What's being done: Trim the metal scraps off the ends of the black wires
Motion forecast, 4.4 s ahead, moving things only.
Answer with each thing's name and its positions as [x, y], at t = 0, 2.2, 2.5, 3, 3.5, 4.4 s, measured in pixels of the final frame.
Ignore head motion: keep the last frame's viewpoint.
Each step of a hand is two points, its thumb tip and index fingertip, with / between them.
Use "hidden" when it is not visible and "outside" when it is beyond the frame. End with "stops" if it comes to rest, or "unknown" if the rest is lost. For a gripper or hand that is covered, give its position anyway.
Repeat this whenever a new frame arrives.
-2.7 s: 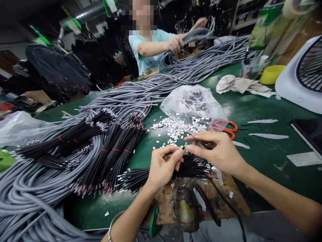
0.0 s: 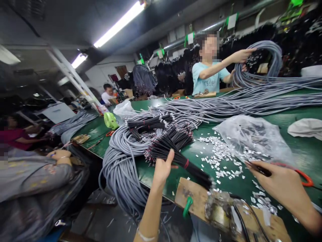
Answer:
bundle of black wires: [180, 161] [200, 174] [206, 174] [208, 172] [207, 172] [211, 176]
dark thread snips: [259, 169] hidden [245, 183] [249, 174] [247, 176] [257, 177]
left hand: [174, 150]/[175, 150] [226, 161]/[223, 168] [224, 162]/[216, 170] [227, 165]/[222, 166] [228, 166]/[220, 168] [231, 171]/[226, 176]

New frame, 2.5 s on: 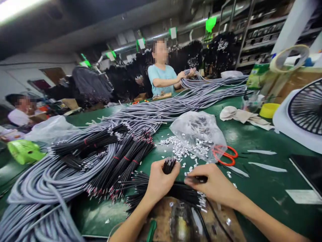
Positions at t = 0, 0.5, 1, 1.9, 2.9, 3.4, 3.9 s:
dark thread snips: [198, 179] [199, 170] [198, 172] [204, 171] [208, 163] [202, 165] [201, 170]
left hand: [179, 164]/[174, 176] [182, 167]/[179, 169] [183, 168]/[178, 171] [186, 172]/[183, 179] [186, 166]/[184, 169] [186, 168]/[180, 178] [185, 169]/[180, 177]
right hand: [188, 183]/[188, 188] [190, 167]/[184, 163] [189, 169]/[182, 165] [191, 170]/[185, 169] [198, 160]/[200, 166] [193, 165]/[189, 162] [191, 166]/[185, 169]

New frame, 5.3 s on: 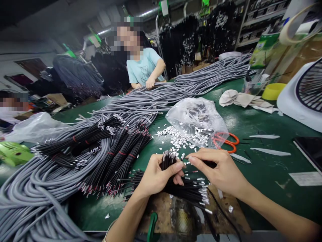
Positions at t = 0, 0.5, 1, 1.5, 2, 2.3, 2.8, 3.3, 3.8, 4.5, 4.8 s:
bundle of black wires: [167, 182] [168, 186] [167, 183] [164, 174] [161, 159] [164, 167] [166, 177] [164, 180] stops
dark thread snips: [204, 162] [201, 166] [202, 160] [195, 169] [190, 172] [196, 176] [206, 159] [203, 164] [201, 162] [199, 160] [197, 171]
left hand: [184, 163]/[182, 174] [190, 169]/[188, 179] [189, 166]/[183, 168] [181, 163]/[179, 163] [170, 149]/[166, 150] [176, 150]/[172, 153] [183, 160]/[177, 169] [180, 158]/[172, 173] [179, 159]/[169, 173] [182, 163]/[181, 168] [182, 167]/[185, 169]
right hand: [191, 159]/[186, 163] [198, 166]/[191, 167] [192, 164]/[193, 168] [195, 162]/[187, 157] [195, 169]/[190, 166] [197, 173]/[195, 175] [195, 157]/[187, 155] [192, 162]/[184, 155] [195, 159]/[189, 149] [194, 161]/[189, 152] [199, 166]/[193, 166]

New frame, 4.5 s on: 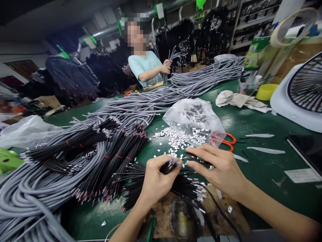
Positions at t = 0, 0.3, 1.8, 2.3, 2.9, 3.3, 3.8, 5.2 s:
bundle of black wires: [162, 181] [163, 181] [159, 179] [158, 179] [156, 173] [165, 173] [165, 178] [168, 179]
dark thread snips: [198, 161] [196, 172] hidden hidden [187, 179] [203, 160] [198, 167] [200, 162]
left hand: [181, 164]/[180, 169] [181, 169]/[184, 170] [177, 166]/[175, 172] [178, 162]/[174, 170] [166, 144]/[169, 154] [176, 153]/[175, 158] [179, 161]/[175, 164] [182, 162]/[176, 163]
right hand: [193, 162]/[187, 153] [197, 167]/[192, 167] unknown

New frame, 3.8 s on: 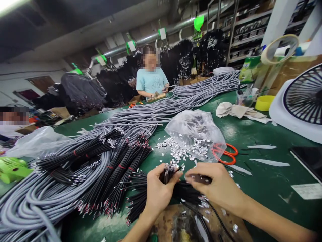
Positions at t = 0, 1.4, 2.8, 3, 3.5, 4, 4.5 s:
dark thread snips: [200, 179] [201, 174] [213, 160] [205, 164] [203, 171] [204, 179] [201, 173]
left hand: [181, 172]/[176, 176] [183, 173]/[178, 174] [186, 174]/[181, 179] [183, 175]/[178, 186] [182, 173]/[171, 184] [182, 172]/[180, 180] [181, 172]/[179, 179]
right hand: [193, 180]/[189, 185] [190, 172]/[183, 167] [200, 164]/[200, 170] [195, 162]/[196, 165] [192, 174]/[186, 174] [193, 176]/[182, 168] [189, 171]/[182, 164]

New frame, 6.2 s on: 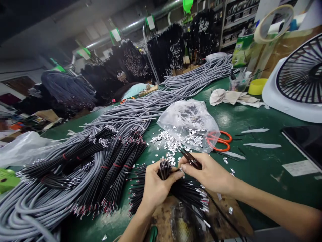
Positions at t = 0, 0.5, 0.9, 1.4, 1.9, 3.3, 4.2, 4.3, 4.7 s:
bundle of black wires: [168, 186] [168, 185] [168, 185] [167, 185] [165, 181] [165, 187] [164, 188] [165, 187] [166, 194]
dark thread snips: [191, 159] [194, 163] [191, 160] [192, 164] [202, 145] [195, 166] [195, 168] [195, 167] [196, 165]
left hand: [184, 172]/[177, 175] [181, 167]/[179, 178] [185, 172]/[178, 176] [185, 171]/[178, 175] [174, 157]/[177, 162] [175, 167]/[171, 176] [177, 167]/[173, 173] [177, 166]/[174, 174] [176, 170]/[177, 184]
right hand: [183, 165]/[181, 170] [185, 165]/[179, 165] [184, 165]/[182, 168] [186, 167]/[183, 169] [199, 146]/[190, 143] [183, 166]/[176, 161] [183, 168]/[176, 163] stops

